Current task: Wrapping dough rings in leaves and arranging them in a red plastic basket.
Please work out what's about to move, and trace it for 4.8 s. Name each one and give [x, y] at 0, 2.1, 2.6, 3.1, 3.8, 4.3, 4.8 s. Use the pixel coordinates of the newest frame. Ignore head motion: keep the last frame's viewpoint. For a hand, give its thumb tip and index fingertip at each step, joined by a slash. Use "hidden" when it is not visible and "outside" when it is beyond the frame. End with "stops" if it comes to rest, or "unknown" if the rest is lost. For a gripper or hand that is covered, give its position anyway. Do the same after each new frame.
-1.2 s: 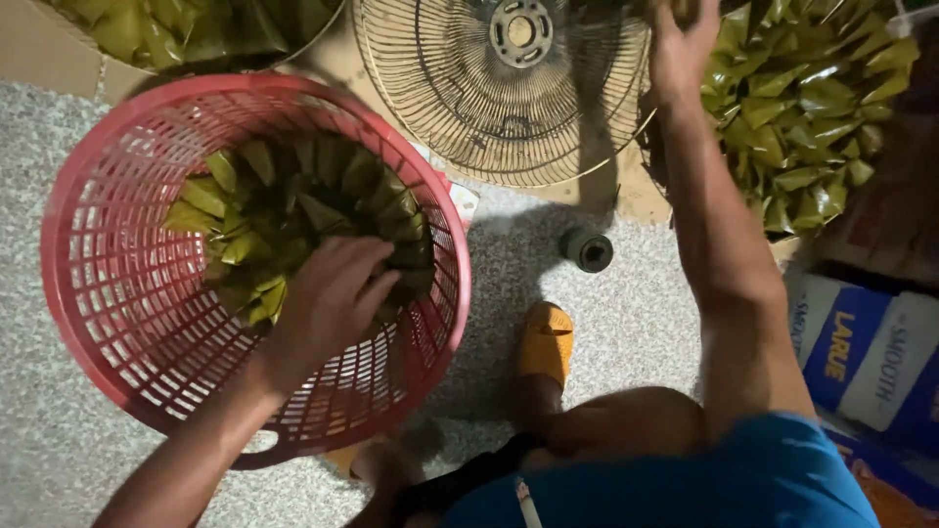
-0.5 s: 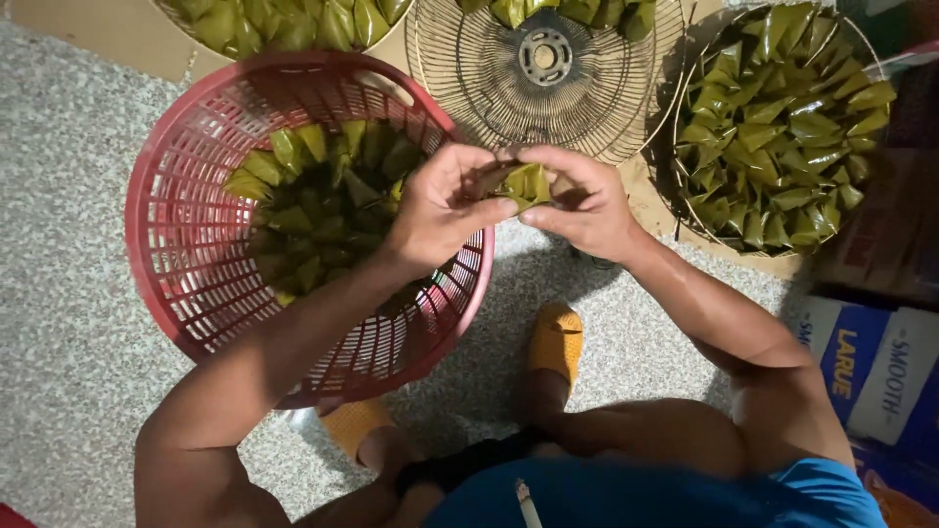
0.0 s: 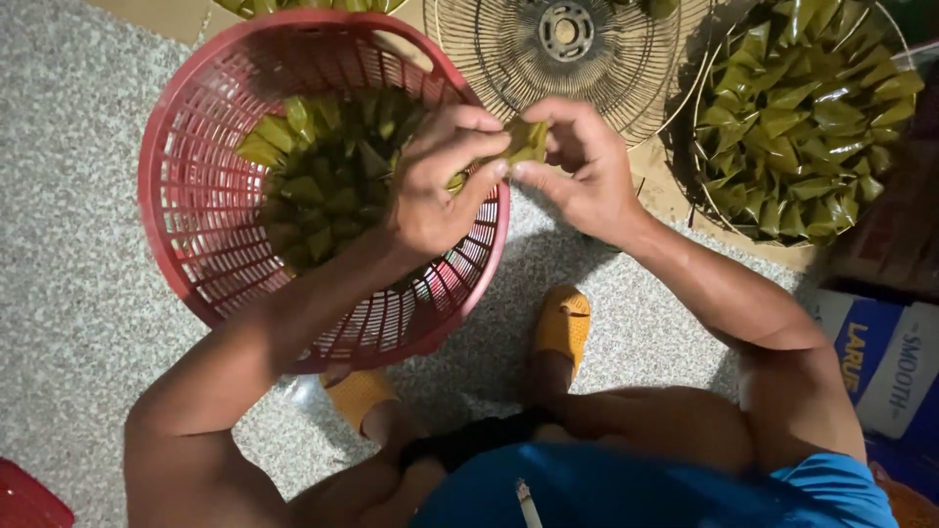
green leaf-wrapped parcel: hidden hidden hidden [603, 62] [523, 176] [487, 193] [464, 181]
left hand: [506, 161]/[510, 141] [444, 262]/[435, 262] [418, 242]/[418, 233] [513, 163]/[510, 128] [513, 175]/[514, 161] [458, 204]/[465, 161] [441, 210]/[437, 182]

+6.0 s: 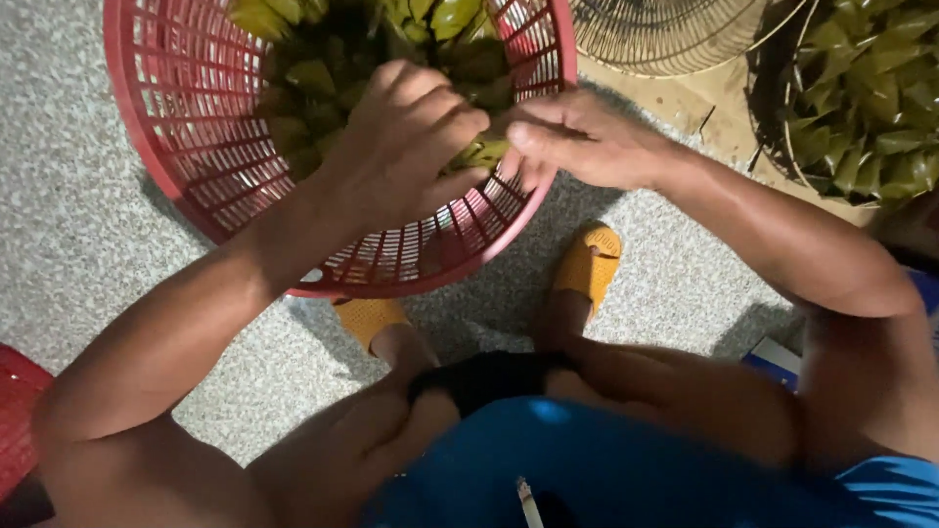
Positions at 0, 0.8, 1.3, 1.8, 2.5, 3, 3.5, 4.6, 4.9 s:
green leaf-wrapped parcel: hidden hidden hidden hidden [674, 10] [578, 102] [538, 142] [446, 184] [442, 195]
left hand: [490, 166]/[480, 121] [451, 207]/[452, 194] [445, 204]/[458, 196] [443, 193]/[450, 188] [680, 53]/outside [582, 116]/[552, 97] [519, 112]/[505, 90] [365, 54]/[342, 39] [369, 47]/[349, 36]
right hand: [523, 139]/[512, 165] outside unknown

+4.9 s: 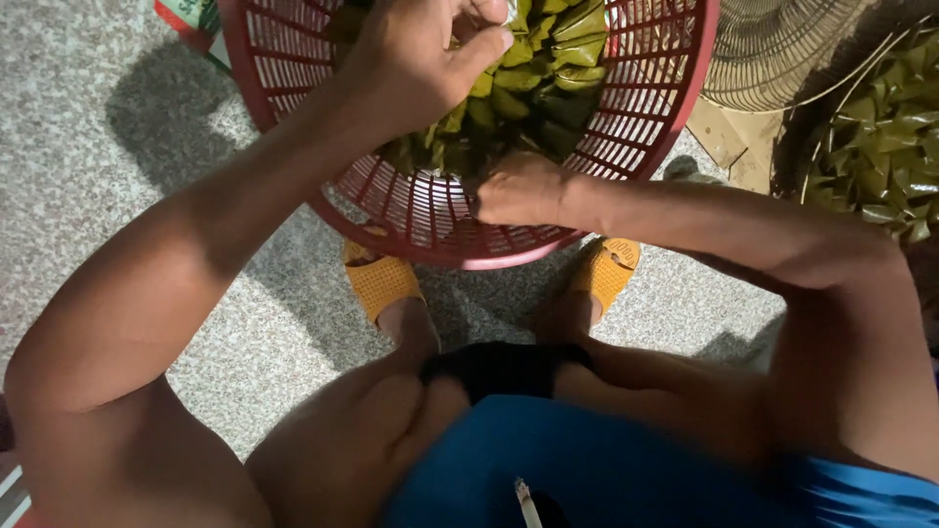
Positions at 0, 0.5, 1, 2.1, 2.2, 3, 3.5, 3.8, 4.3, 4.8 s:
green leaf-wrapped parcel: hidden hidden hidden outside outside [647, 84] [608, 93] [562, 44] [489, 71] [453, 127]
right hand: [519, 178]/[530, 194] [522, 204]/[514, 209] [822, 26]/[819, 43] outside [832, 6]/outside [619, 69]/[655, 44] [600, 94]/[621, 89] [561, 115]/[589, 5] [502, 100]/[497, 90] [481, 129]/[443, 124]

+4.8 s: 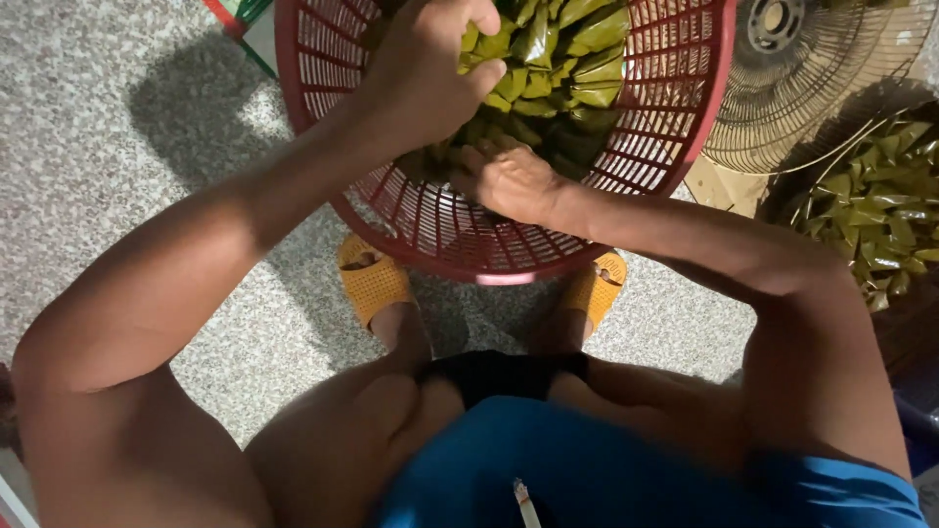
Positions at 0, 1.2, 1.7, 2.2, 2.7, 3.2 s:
green leaf-wrapped parcel: hidden hidden [822, 25] [701, 142] [555, 115] [452, 185]
left hand: [491, 66]/[489, 28] [490, 49]/[491, 5] [516, 70]/[517, 33] [675, 170]/[740, 69] [510, 131]/[507, 96] [451, 75]/[439, 40]
right hand: [496, 164]/[460, 154] [817, 53]/[875, 9] [835, 47]/[844, 29] [742, 153]/[745, 130] [567, 152]/[566, 79] [465, 229]/[448, 216]

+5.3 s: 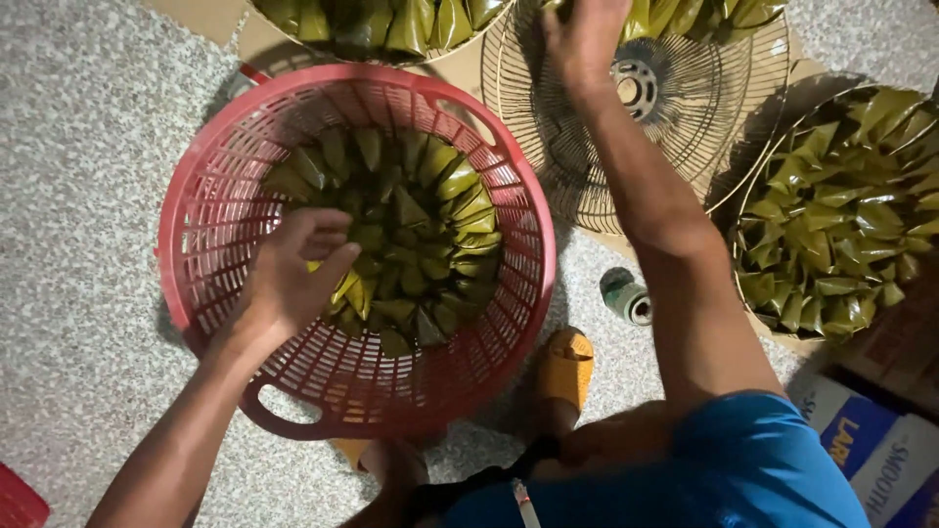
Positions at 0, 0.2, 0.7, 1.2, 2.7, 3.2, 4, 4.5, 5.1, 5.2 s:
green leaf-wrapped parcel: hidden [559, 21] [404, 325] hidden hidden hidden hidden hidden hidden hidden
green leaf-wrapped parcel: hidden hidden hidden hidden hidden hidden [532, 211] [352, 272] [360, 330] [361, 329]
left hand: [351, 253]/[343, 221] [358, 248]/[356, 211] [359, 231]/[349, 218] [345, 243]/[328, 216] [363, 219]/[361, 187] [378, 220]/[376, 188] [463, 263]/[450, 180] [324, 284]/[325, 259] [299, 256]/[286, 253] [298, 253]/[285, 259]

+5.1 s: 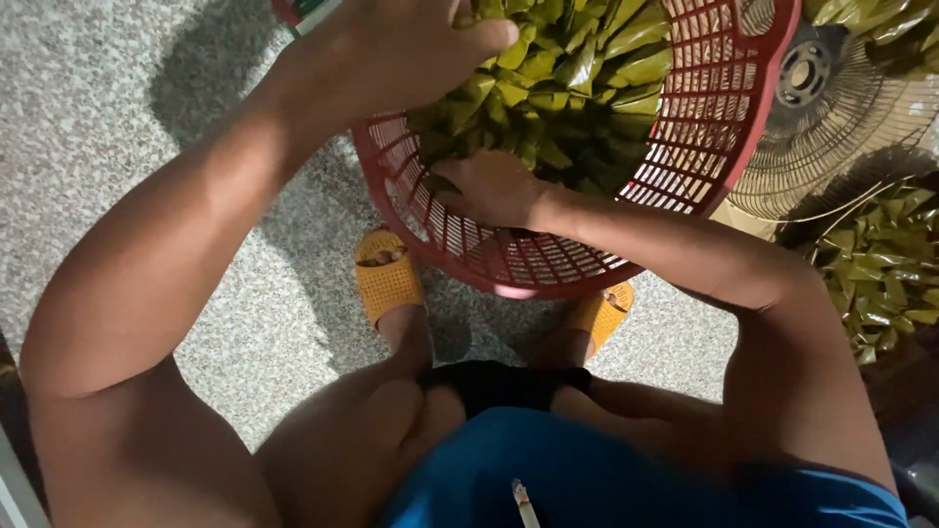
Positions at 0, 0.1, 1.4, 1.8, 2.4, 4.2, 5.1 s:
round wire fan grille tray: [807, 81] [807, 81] [807, 81] [807, 81] [713, 24] [701, 78] [828, 46]
lit cigarette: [524, 505] [524, 505] [524, 505] [524, 505] hidden [702, 284] outside
left hand: [495, 32]/[466, 29] [491, 29]/[459, 37] [474, 66]/outside [710, 66]/[746, 48] [604, 137]/[594, 130] [612, 87]/[599, 83] [758, 102]/[743, 103]
right hand: [446, 197]/[443, 182] [450, 202]/[451, 183] [723, 248]/[719, 217] unknown

